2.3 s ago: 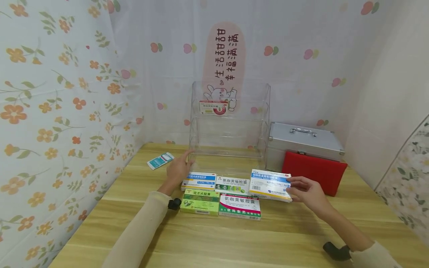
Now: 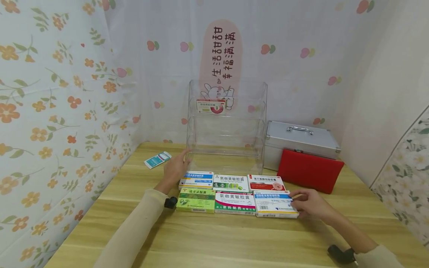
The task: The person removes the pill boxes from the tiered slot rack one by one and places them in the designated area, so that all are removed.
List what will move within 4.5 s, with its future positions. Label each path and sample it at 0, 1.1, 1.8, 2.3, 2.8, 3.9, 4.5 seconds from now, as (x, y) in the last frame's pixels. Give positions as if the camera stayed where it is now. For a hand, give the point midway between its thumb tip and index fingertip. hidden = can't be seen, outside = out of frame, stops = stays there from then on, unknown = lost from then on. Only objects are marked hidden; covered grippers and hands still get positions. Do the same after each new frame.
right hand: (292, 201) (290, 194) (278, 172) (267, 157) (255, 141) (235, 118) (228, 111)

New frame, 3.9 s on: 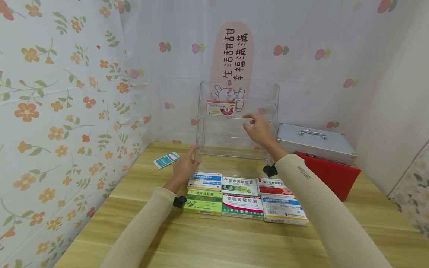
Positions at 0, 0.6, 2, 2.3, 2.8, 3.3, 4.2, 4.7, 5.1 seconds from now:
white pill box with red arc: (221, 108) (221, 108) (222, 108) (228, 104) (231, 104) (238, 111) (244, 133) (248, 146) (251, 156)
right hand: (246, 120) (238, 113) (235, 112) (238, 105) (244, 103) (251, 111) (259, 134) (263, 145) (266, 155)

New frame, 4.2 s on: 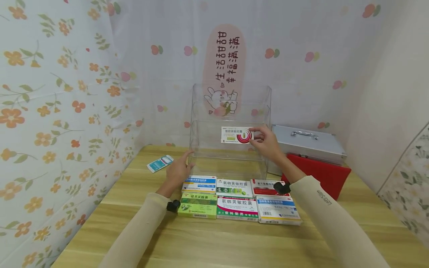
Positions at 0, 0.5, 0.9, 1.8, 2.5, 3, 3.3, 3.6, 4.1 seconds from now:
white pill box with red arc: (237, 135) (241, 148) (244, 158) (267, 176) (288, 186) (302, 195) (312, 199) (318, 204) (315, 209)
right hand: (252, 135) (256, 147) (260, 157) (283, 175) (307, 186) (320, 192) (328, 196) (336, 202) (333, 206)

